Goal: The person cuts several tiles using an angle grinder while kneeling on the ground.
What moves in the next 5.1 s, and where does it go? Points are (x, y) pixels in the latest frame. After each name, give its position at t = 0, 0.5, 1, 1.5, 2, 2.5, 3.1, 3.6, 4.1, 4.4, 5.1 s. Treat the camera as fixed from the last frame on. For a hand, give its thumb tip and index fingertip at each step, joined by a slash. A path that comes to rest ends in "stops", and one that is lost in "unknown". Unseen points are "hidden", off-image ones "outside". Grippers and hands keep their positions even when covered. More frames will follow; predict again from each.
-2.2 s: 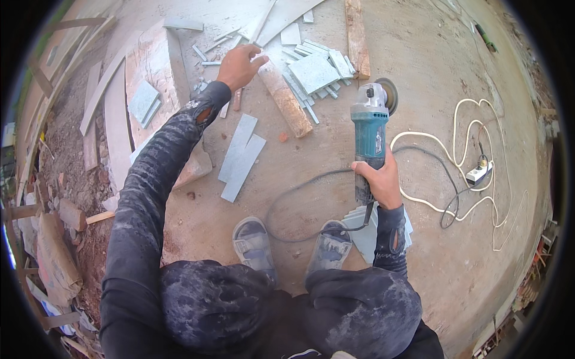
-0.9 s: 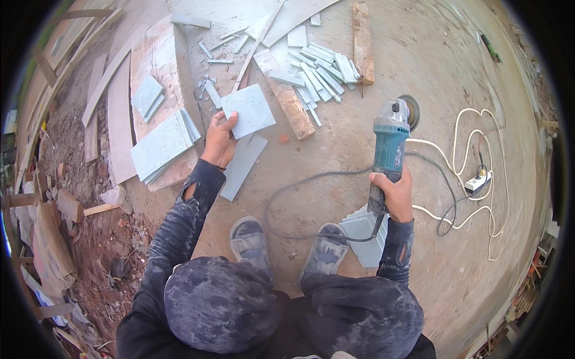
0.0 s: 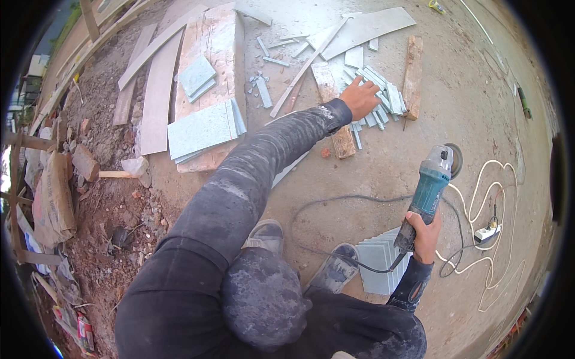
teal angle grinder: (430, 190) (421, 181) (426, 180) (433, 188) (380, 131) (346, 114) (345, 104) (341, 100) (341, 99) (342, 101) (344, 107)
rectangular pale blue tile: (199, 129) (205, 132) (298, 75) (357, 108) (336, 109) (323, 117) (338, 117) stops
left hand: (368, 107)/(375, 100) (206, 156)/(202, 106) (291, 99)/(280, 52) (344, 125)/(339, 89) (313, 106)/(304, 102) (307, 116)/(284, 83) (312, 127)/(311, 85) stops
right hand: (411, 214)/(419, 199) (406, 204)/(412, 193) (410, 201)/(416, 194) (414, 212)/(424, 198) (371, 162)/(385, 145) (341, 147)/(356, 133) (337, 132)/(355, 121) (335, 127)/(353, 116) (334, 126)/(352, 115) (335, 128)/(353, 117) (338, 135)/(356, 124)

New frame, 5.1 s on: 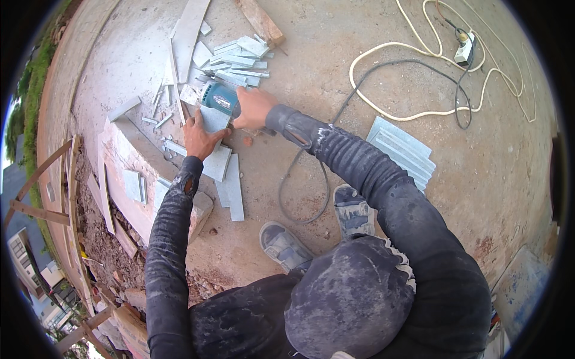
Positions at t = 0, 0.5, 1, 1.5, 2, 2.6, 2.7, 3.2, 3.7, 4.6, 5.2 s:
teal angle grinder: (222, 99) (228, 101) (234, 104) (245, 108) (253, 112) (254, 113) (253, 112) (247, 109) (240, 106) (228, 100) (220, 97)

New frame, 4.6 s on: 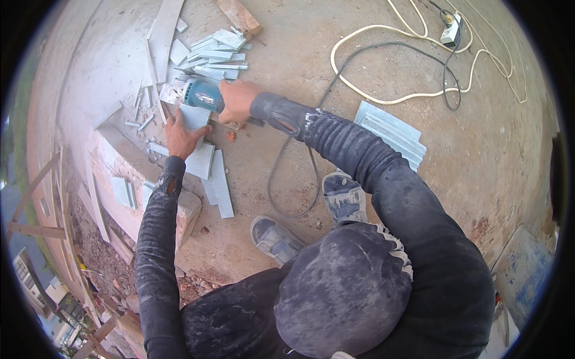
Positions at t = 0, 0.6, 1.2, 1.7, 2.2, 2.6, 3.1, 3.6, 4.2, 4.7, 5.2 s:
teal angle grinder: (207, 96) (199, 93) (195, 92) (195, 91) (199, 92) (200, 93) (203, 94) (207, 96) (207, 97) (211, 99) (214, 99)
right hand: (227, 115)/(230, 93) (219, 114)/(222, 89) (214, 114)/(218, 88) (215, 115)/(219, 88) (218, 114)/(223, 89) (219, 116)/(225, 89) (221, 115)/(227, 90) (227, 116)/(231, 92) (227, 116)/(231, 92) (230, 117)/(235, 95) (234, 119)/(238, 95)

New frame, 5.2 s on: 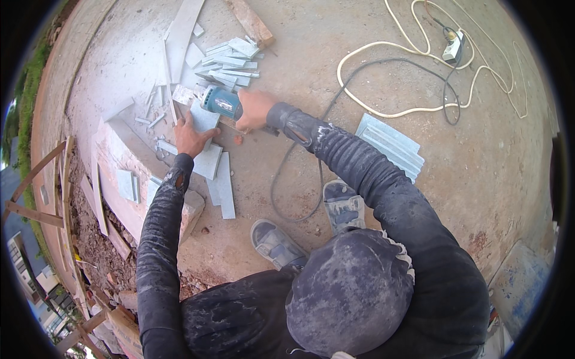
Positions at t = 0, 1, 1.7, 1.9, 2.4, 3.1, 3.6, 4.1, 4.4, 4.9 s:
teal angle grinder: (226, 103) (229, 105) (230, 107) (231, 106) (232, 107) (233, 108) (233, 109) (233, 109) (223, 106) (210, 98)
right hand: (243, 123)/(248, 102) (248, 125)/(252, 103) (248, 127)/(253, 104) (249, 127)/(254, 104) (251, 128)/(255, 104) (251, 130)/(256, 105) (251, 133)/(256, 107) (250, 132)/(255, 109) (240, 129)/(245, 107) (226, 120)/(231, 99)

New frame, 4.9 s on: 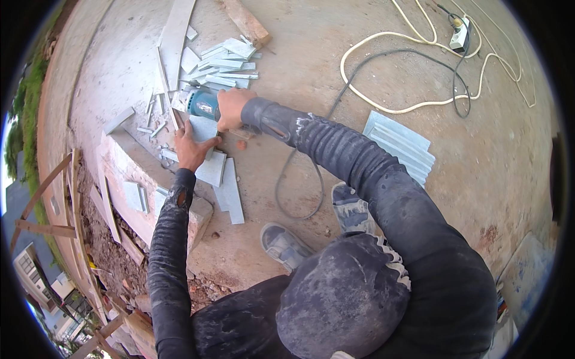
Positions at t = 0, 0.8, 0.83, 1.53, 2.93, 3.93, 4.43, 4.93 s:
teal angle grinder: (207, 105) (238, 70) (240, 70) (253, 75) (253, 77) (208, 102) stops
rectangular pale blue tile: (204, 129) (132, 178) (132, 183) (134, 201) stops
long pale blue tile with marked lines: (160, 200) (160, 200) (160, 200) (167, 218) (214, 105) (217, 85) stops
left hand: (217, 139)/(185, 121) (152, 190)/(125, 190) (151, 194)/(125, 193) (186, 236)/(153, 222) (220, 138)/(186, 122) (206, 115)/(200, 120) stops
right hand: (225, 127)/(228, 104) (251, 98)/(254, 79) (253, 98)/(256, 79) (269, 102)/(275, 87) (264, 107)/(270, 84) (223, 122)/(228, 98) stops

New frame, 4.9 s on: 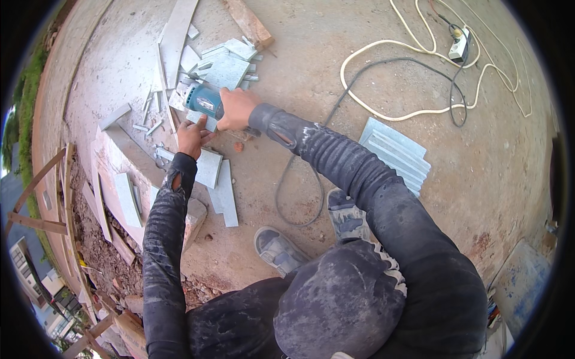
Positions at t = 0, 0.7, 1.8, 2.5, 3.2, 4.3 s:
teal angle grinder: (208, 101) (214, 108) (237, 119) (243, 119) (227, 111) (205, 101)
right hand: (223, 125)/(230, 99) (233, 131)/(239, 105) (252, 147)/(262, 118) (264, 143)/(267, 117) (247, 132)/(251, 106) (222, 124)/(229, 100)

